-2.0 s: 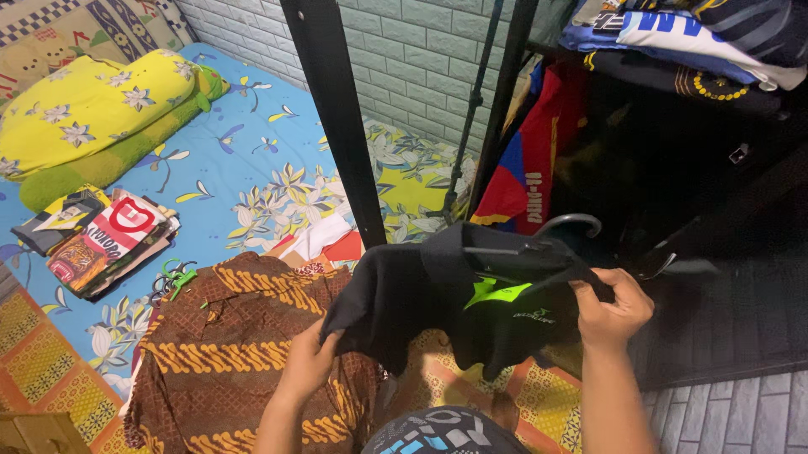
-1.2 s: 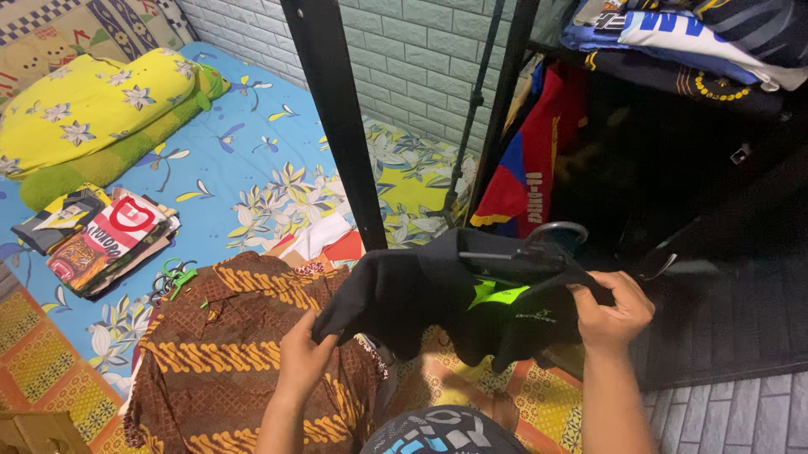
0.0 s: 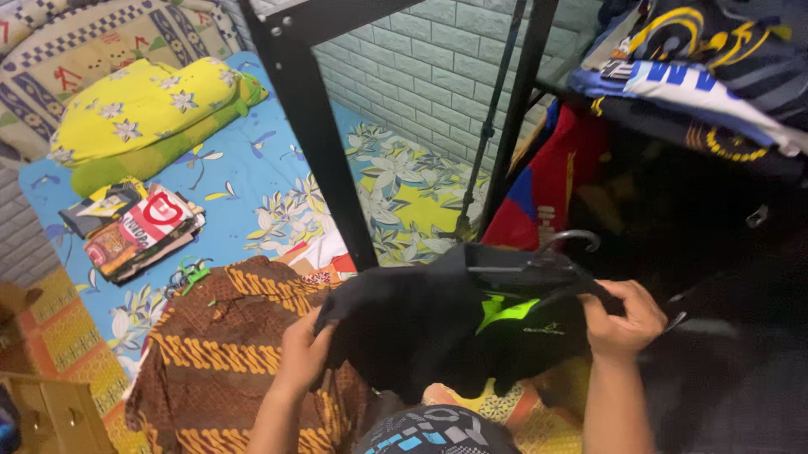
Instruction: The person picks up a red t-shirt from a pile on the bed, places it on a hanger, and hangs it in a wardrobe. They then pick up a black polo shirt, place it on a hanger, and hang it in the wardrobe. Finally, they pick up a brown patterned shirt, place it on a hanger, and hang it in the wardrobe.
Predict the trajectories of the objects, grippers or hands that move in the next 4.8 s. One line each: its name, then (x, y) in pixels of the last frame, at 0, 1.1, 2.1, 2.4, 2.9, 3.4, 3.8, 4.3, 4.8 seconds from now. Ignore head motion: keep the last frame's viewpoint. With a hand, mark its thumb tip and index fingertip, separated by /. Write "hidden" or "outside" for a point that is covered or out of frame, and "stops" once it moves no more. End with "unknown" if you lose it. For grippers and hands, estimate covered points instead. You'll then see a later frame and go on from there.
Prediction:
black polo shirt with green placket on a hanger: (467, 322) (484, 330) (410, 336) (413, 341) (425, 304) (432, 303) (441, 318) (448, 323) (448, 320)
left hand: (339, 321)/(338, 307) (423, 339)/(422, 323) (311, 337)/(320, 328) (312, 336)/(318, 328) (311, 333)/(313, 314) (322, 329)/(326, 320) (332, 326)/(333, 322) stops
right hand: (580, 281)/(596, 281) (539, 291)/(547, 284) (494, 351)/(501, 324) (504, 360)/(514, 350) (569, 284)/(569, 279) (566, 303)/(572, 296) (576, 319)/(583, 309) (598, 324)/(595, 323) (591, 321)/(591, 338)

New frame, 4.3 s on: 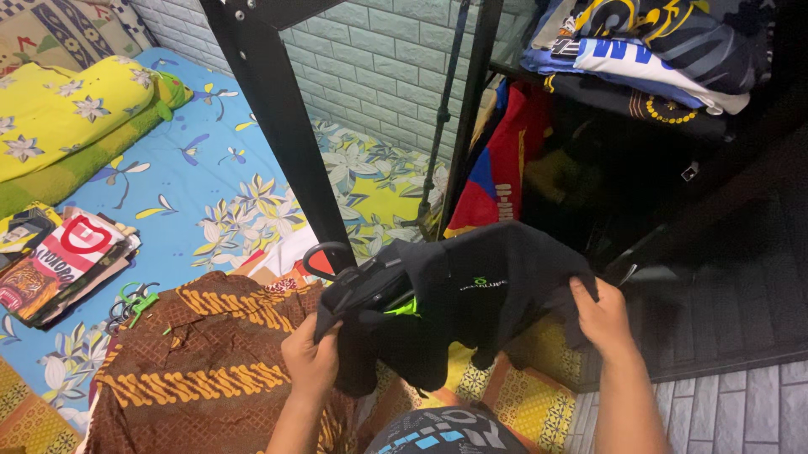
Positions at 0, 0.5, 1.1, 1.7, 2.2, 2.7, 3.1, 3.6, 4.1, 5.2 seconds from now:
black polo shirt with green placket on a hanger: (442, 303) (441, 300) (437, 315) (450, 331) (438, 334) (442, 341) (447, 347) stops
left hand: (333, 324)/(335, 319) (333, 322)/(334, 318) (359, 330)/(358, 325) (363, 333)/(364, 329) (373, 335)/(373, 331) (379, 339)/(376, 336) (389, 343)/(376, 343) (393, 344)/(382, 346) stops
right hand: (574, 280)/(570, 280) (567, 279)/(567, 294) (532, 293)/(527, 268) (549, 283)/(532, 277) (517, 300)/(546, 261) (492, 330)/(503, 282) (504, 331)/(515, 289) (511, 327)/(524, 289) (512, 327)/(525, 289) (517, 324)/(529, 288)

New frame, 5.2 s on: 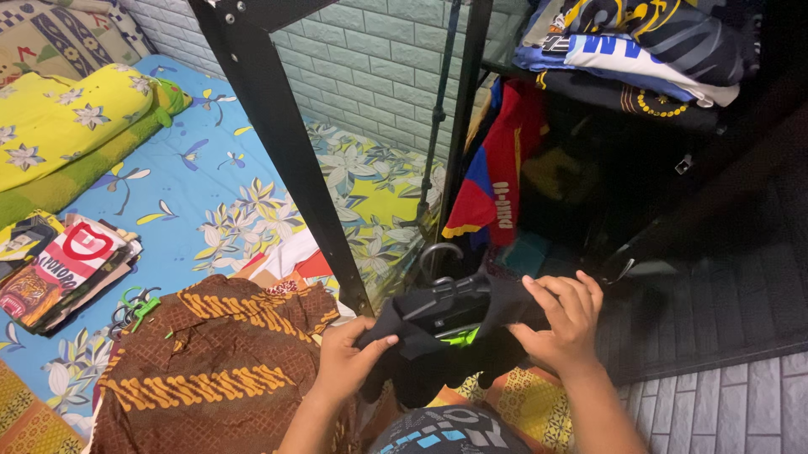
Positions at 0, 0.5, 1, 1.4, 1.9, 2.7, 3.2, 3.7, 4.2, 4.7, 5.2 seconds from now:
black polo shirt with green placket on a hanger: (448, 339) (461, 331) (476, 310) (481, 299) (483, 303) (489, 291) (475, 295) (475, 299) (478, 298) (480, 297) (485, 297)
left hand: (393, 339)/(383, 338) (390, 340)/(386, 325) (414, 359)/(414, 341) (407, 334)/(413, 326) (399, 336)/(404, 328) (361, 327)/(369, 318) (333, 310)/(348, 305) (337, 310)/(351, 324) (351, 312)/(356, 301) (344, 307)/(358, 308) (358, 309)/(361, 298)
right hand: (515, 318)/(526, 282) (530, 311)/(551, 276) (552, 304)/(594, 267) (558, 302)/(602, 266) (567, 299)/(614, 265) (581, 287)/(644, 267) (578, 289)/(639, 267) (580, 291)/(633, 267) (574, 289)/(636, 267) (576, 285)/(634, 264) (578, 285)/(644, 267)

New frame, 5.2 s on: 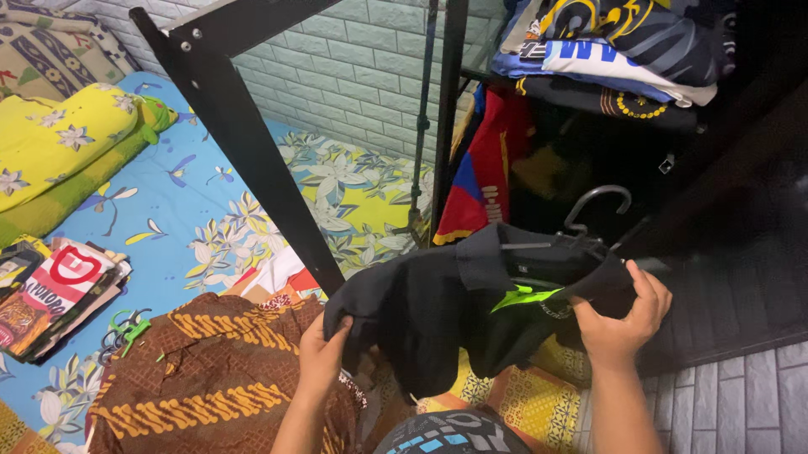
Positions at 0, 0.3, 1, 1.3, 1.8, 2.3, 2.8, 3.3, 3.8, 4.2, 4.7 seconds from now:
black polo shirt with green placket on a hanger: (473, 303) (483, 301) (528, 317) (494, 317) (347, 355) outside outside hidden outside (200, 420) (288, 421)
left hand: (348, 322)/(351, 310) (349, 317)/(355, 307) (413, 339)/(395, 281) (431, 337)/(407, 285) (280, 402)/(223, 369) outside outside unknown
right hand: (565, 286)/(628, 265) (573, 286)/(641, 267) (609, 301)/(645, 275) (551, 291)/(580, 254) (398, 315)/(400, 256) (278, 374)/(225, 339) outside unknown

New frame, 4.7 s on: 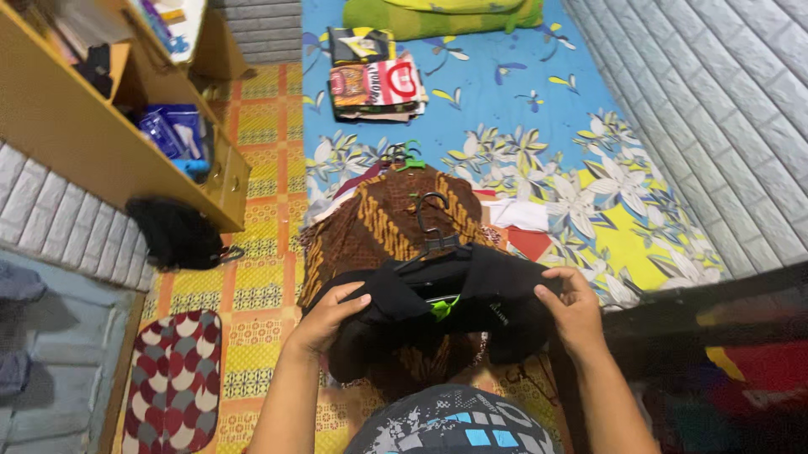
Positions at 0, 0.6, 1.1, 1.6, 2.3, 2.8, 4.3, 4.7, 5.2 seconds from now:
black polo shirt with green placket on a hanger: (439, 315) (414, 286) (400, 197) (433, 257) (545, 344) (671, 410) outside outside outside
left hand: (367, 300)/(382, 289) (291, 287)/(323, 267) (276, 240)/(315, 221) (325, 259)/(355, 241) (481, 273)/(501, 271) (689, 395)/(681, 378) outside outside outside
right hand: (535, 289)/(545, 273) (494, 302)/(489, 266) (449, 297)/(457, 255) (468, 300)/(462, 276) (603, 392)/(598, 388) outside outside outside outside

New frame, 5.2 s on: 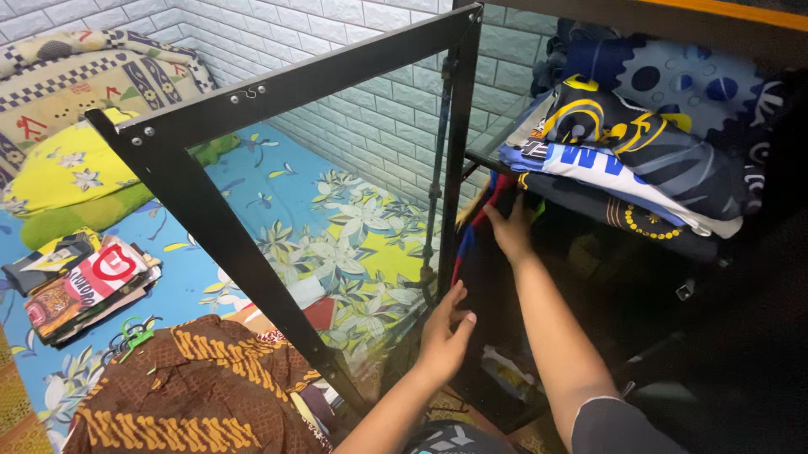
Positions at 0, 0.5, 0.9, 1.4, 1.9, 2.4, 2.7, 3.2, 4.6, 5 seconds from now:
left hand: (471, 317)/(456, 282) (486, 337)/(475, 298) (500, 344)/(490, 302) (432, 366)/(410, 329) (275, 437)/(243, 422) outside outside outside (272, 409)/(255, 391) (255, 409)/(239, 390)
right hand: (485, 207)/(521, 186) (526, 283)/(560, 255) (553, 315)/(582, 283) (529, 325)/(546, 289) (421, 340)/(419, 308) (352, 426)/(338, 401) (301, 421)/(295, 400) (255, 407)/(260, 382) (411, 375)/(411, 363) (396, 363)/(393, 350)

